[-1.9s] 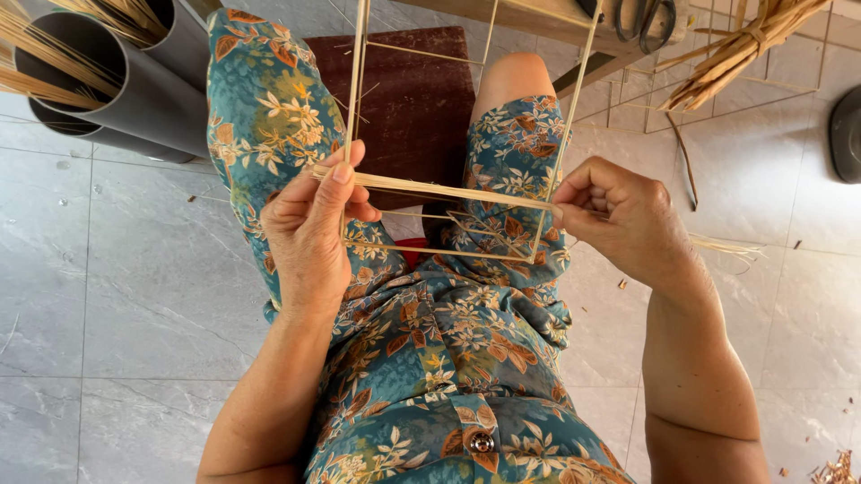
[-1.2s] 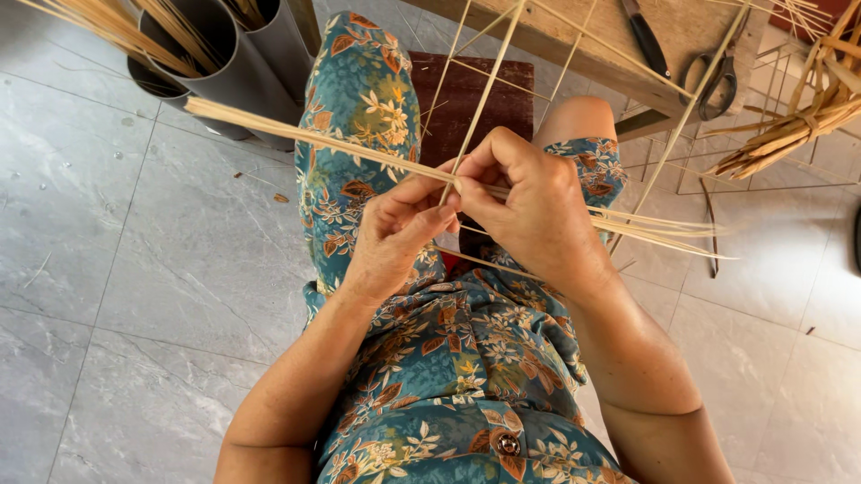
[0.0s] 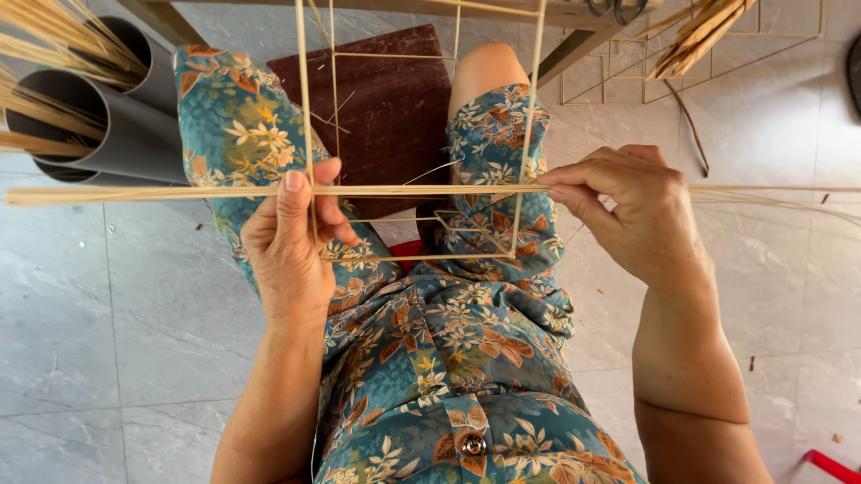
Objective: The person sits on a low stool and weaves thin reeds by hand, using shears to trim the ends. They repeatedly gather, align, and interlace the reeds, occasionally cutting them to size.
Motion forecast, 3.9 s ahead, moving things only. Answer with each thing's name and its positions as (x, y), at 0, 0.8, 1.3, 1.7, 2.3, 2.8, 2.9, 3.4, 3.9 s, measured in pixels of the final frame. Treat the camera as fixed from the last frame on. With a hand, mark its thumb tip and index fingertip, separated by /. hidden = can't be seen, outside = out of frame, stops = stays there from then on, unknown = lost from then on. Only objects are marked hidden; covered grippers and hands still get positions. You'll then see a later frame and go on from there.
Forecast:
bundle of thin reeds: (430, 190) (453, 192) (459, 216) (462, 226) (469, 227) (476, 237) (478, 238) (472, 234) (466, 234)
left hand: (291, 177)/(330, 170) (287, 179)/(322, 177) (378, 298)/(369, 277) (457, 236)/(444, 228) (452, 235)/(434, 242) (449, 244)/(444, 246) (441, 249)/(442, 255) (429, 252)/(431, 259) (429, 249)/(433, 253)
right hand: (547, 188)/(550, 180) (542, 188)/(543, 184) (523, 208)/(526, 206) (475, 230)/(482, 224) (496, 223)/(505, 219) (463, 248)/(476, 238) (454, 252)/(475, 249) (455, 245)/(468, 246) (447, 247)/(469, 249)

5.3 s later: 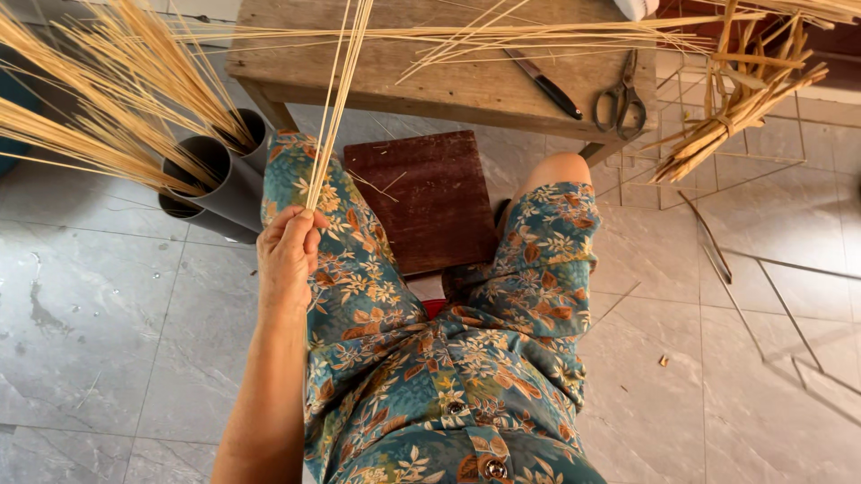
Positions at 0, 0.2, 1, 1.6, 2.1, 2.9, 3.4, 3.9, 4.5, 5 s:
box-shaped wire frame: (805, 323) (801, 359) (641, 237) stops
bundle of thin reeds: (336, 108) (364, 108) (344, 102) (347, 114) (339, 120) (344, 123) (334, 130) (333, 123) stops
metal shears: (623, 97) (623, 97) (623, 97) (602, 50) (578, 23) (395, 68) (394, 94) stops
left hand: (306, 212)/(321, 224) (324, 200)/(338, 217) (371, 73)/(370, 85) (373, 83)/(378, 98) (362, 93)/(371, 109) (372, 91)/(377, 111) (360, 117)/(368, 121) (361, 103)/(367, 110) stops
right hand: outside/(855, 379) outside (650, 321)/(673, 322) (617, 125)/(632, 108) (632, 126)/(649, 101) (393, 111)/(395, 123) (379, 134)/(391, 139) (378, 137)/(393, 134) (375, 134)/(390, 133) (374, 129)/(393, 133)

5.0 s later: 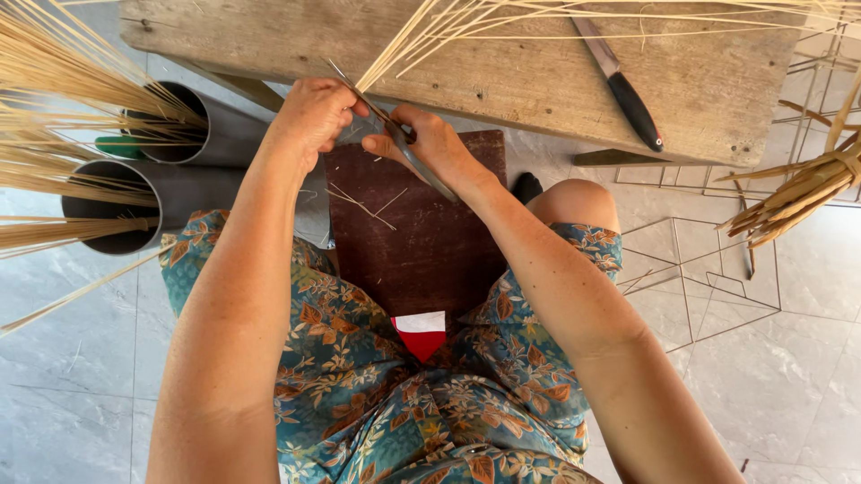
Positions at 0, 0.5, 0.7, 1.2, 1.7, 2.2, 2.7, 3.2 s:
left hand: (353, 102)/(361, 113) (350, 98)/(359, 114) (353, 103)/(359, 119) (349, 108)/(360, 125) (344, 106)/(354, 121) (348, 113)/(359, 128) (354, 118)/(363, 132) (358, 120)/(368, 134)
right hand: (367, 150)/(396, 144) (367, 156)/(395, 147) (366, 156)/(398, 146) (371, 163)/(401, 148) (372, 167)/(402, 158) (376, 168)/(402, 153) (375, 168)/(402, 151) (369, 168)/(405, 155)

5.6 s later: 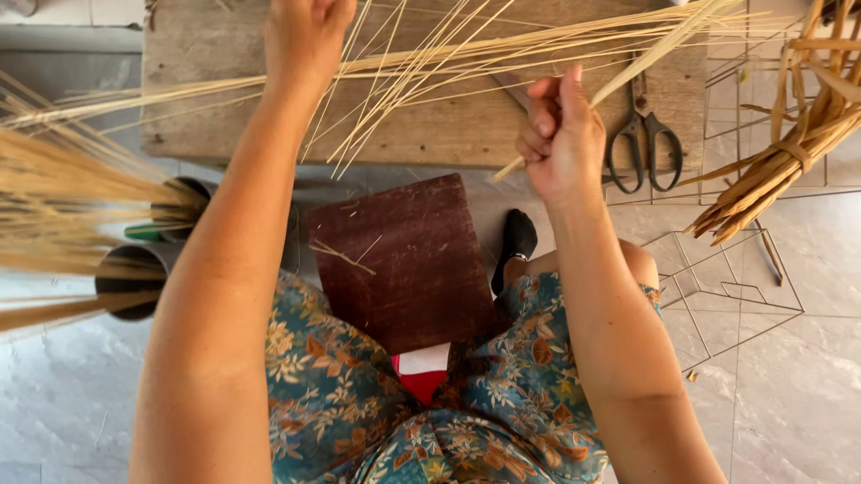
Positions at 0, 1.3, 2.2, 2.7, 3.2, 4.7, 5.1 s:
bundle of thin reeds: (639, 65) (648, 25) (645, 18) (628, 12) (631, 17) (476, 37) (282, 102)
loose bunch of reed lengths: (397, 81) outside outside outside (436, 76) (279, 116) (277, 119)
right hand: (576, 69)/(535, 101) (577, 55)/(536, 85) (572, 56)/(530, 87) (558, 51)/(521, 83) (542, 34)/(517, 28) (467, 105)/(457, 128) (387, 213)/(386, 214)

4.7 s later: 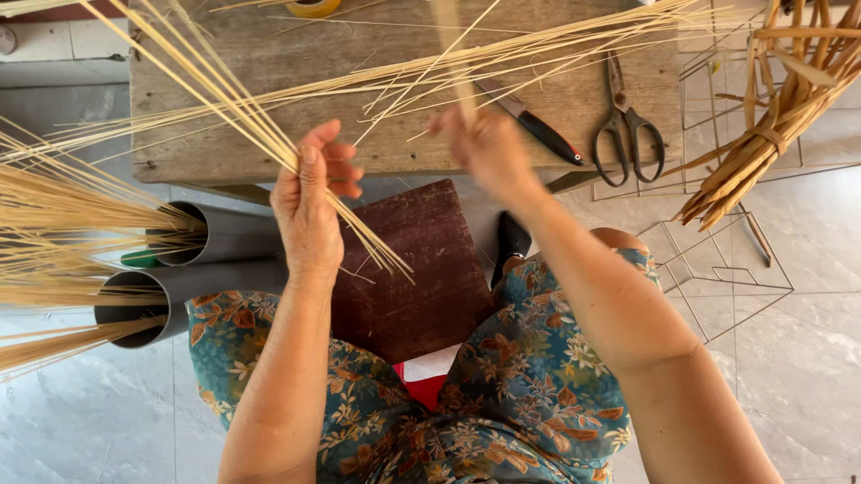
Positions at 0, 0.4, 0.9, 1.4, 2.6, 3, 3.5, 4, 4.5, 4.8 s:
bundle of thin reeds: (455, 54) (271, 126) (325, 164) (349, 191) (357, 142) (360, 141) (262, 146) (316, 272) (355, 364) (360, 372)
metal shears: (623, 118) (623, 118) (623, 118) (623, 118) (623, 118) (623, 118) (623, 118) (621, 130) (607, 132) (630, 247)
left hand: (309, 152)/(335, 131) (314, 159)/(312, 115) (326, 201)/(367, 181) (418, 217)/(414, 215) (364, 202)/(387, 182) (369, 200)/(391, 181) (299, 218)/(329, 200) (195, 364)/(230, 359) (344, 385)/(362, 393) (347, 400)/(366, 412)
right hand: (451, 118)/(442, 140) (379, 226)/(378, 228) (380, 263)/(371, 240) (378, 238)/(378, 212) (391, 243)/(389, 230) (389, 242)/(390, 235) (362, 305)/(360, 299) (620, 156)/(633, 131) (607, 167)/(637, 122) (612, 307)/(616, 247)

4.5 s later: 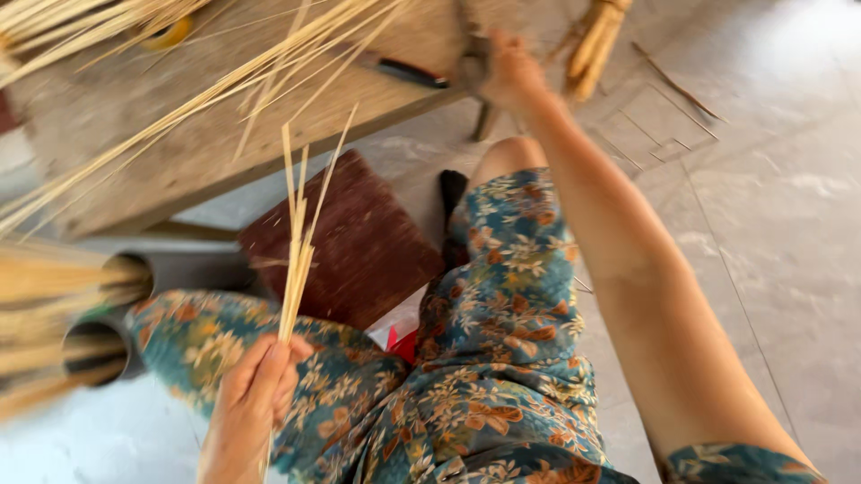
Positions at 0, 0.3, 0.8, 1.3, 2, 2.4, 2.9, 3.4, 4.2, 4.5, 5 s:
bundle of thin reeds: (285, 329) (281, 328) (335, 358) (344, 357) (353, 365) (322, 349) (256, 339) (249, 339) (348, 202) (307, 223) (242, 255)
metal shears: (475, 51) (498, 138) (430, 292) (450, 291) (459, 300) (469, 267) (491, 41) (457, 25) (492, 46) stops
left hand: (279, 350)/(303, 355) (274, 356)/(301, 364) (324, 379)/(348, 392) (334, 376)/(356, 391) (346, 380)/(363, 396) (315, 368)/(337, 380) (252, 354)/(280, 362) (246, 350)/(274, 356) (334, 274)/(340, 265) (333, 244)/(322, 233) (338, 267)/(320, 249)
right hand: (483, 81)/(491, 30) (499, 191)/(490, 138) (433, 339)/(420, 278) (449, 331)/(444, 289) (455, 333)/(455, 296) (451, 285)/(451, 253) (484, 49)/(494, 37) (448, 54)/(457, 22) (399, 246)/(390, 232) (322, 269)/(304, 231) (319, 281)/(314, 255)

